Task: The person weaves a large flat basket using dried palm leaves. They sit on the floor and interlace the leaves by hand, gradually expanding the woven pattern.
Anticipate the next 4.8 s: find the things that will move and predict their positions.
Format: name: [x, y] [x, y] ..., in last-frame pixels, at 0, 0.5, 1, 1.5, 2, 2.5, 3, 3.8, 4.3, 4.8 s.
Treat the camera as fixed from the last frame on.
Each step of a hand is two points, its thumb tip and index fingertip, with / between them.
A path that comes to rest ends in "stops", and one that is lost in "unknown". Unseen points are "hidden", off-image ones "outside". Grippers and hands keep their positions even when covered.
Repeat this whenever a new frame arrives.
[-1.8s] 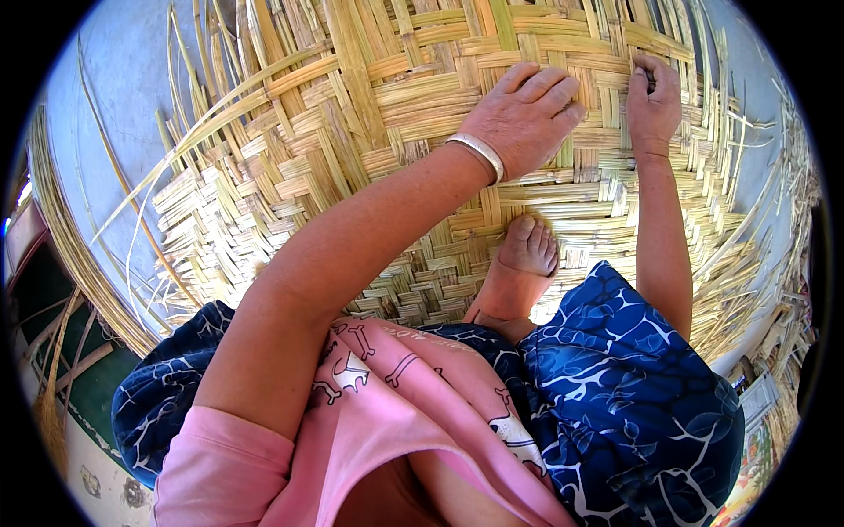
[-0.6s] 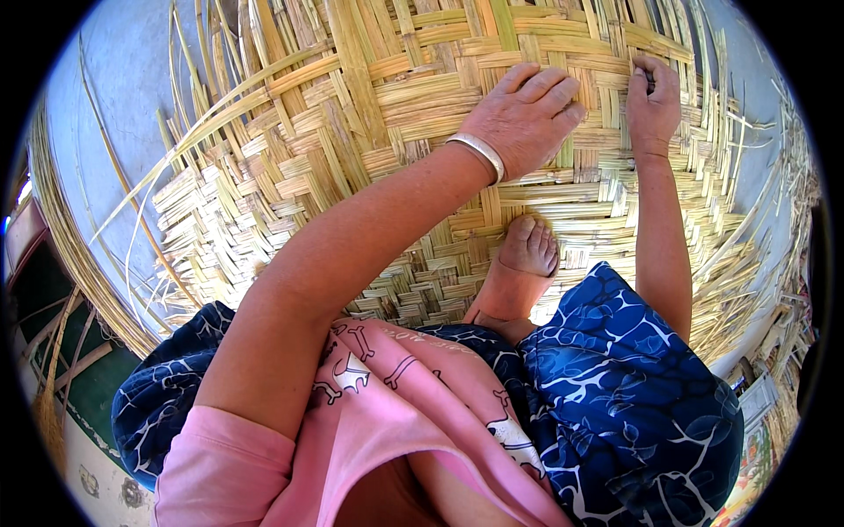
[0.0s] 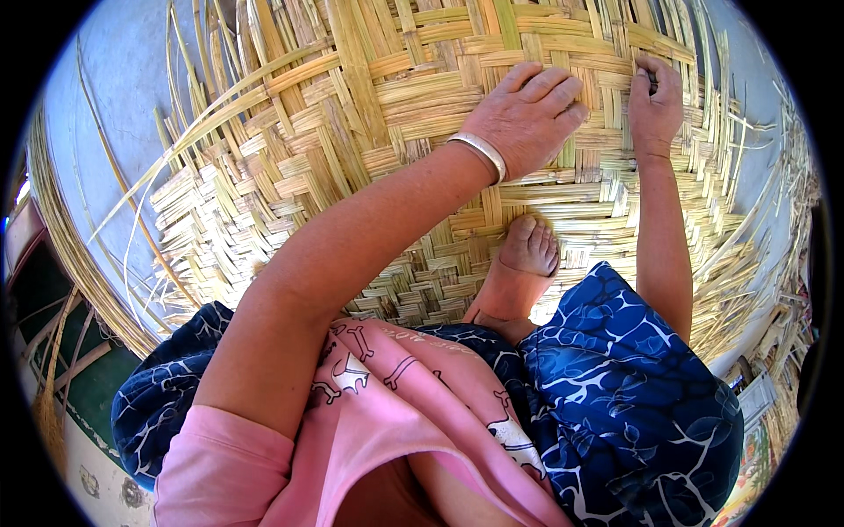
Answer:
left hand: [564, 129]/[579, 109] [564, 129]/[579, 109] [564, 130]/[579, 109] [562, 129]/[579, 108] [563, 130]/[579, 108] [563, 131]/[581, 108] [563, 130]/[581, 109] [510, 119]/[521, 76] [482, 99]/[480, 57] [180, 190]/[182, 172]

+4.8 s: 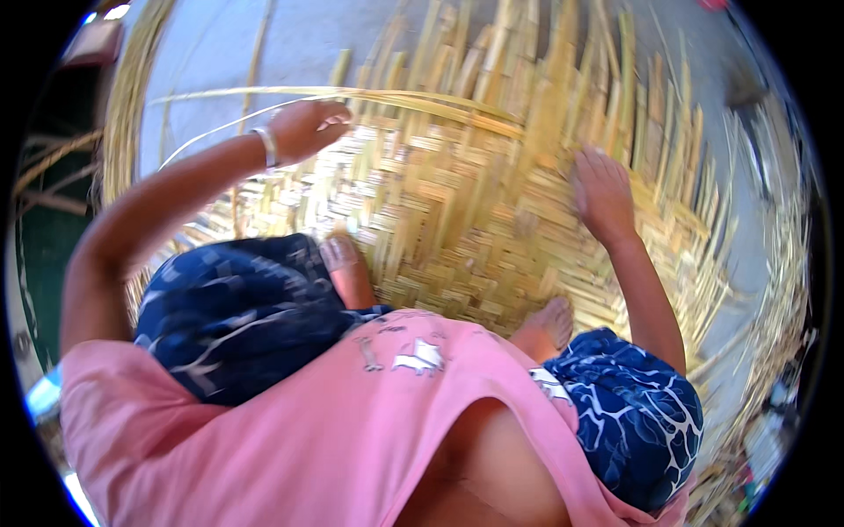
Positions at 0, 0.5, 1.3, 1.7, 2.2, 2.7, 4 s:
long dried palm leaf strips: [389, 99] [356, 78] [293, 100] [302, 99] [316, 104] [325, 87] [302, 97]
left hand: [341, 126]/[345, 116] [313, 83]/[324, 78] [260, 108]/[270, 115] [251, 117]/[249, 101] [259, 128]/[259, 132] [264, 123]/[268, 118] [241, 119]/[243, 116]
right hand: [585, 184]/[582, 152] [612, 209]/[597, 177] [298, 115]/[314, 114] [304, 113]/[318, 112] [309, 112]/[321, 105] [311, 100]/[326, 98] [252, 116]/[261, 113]

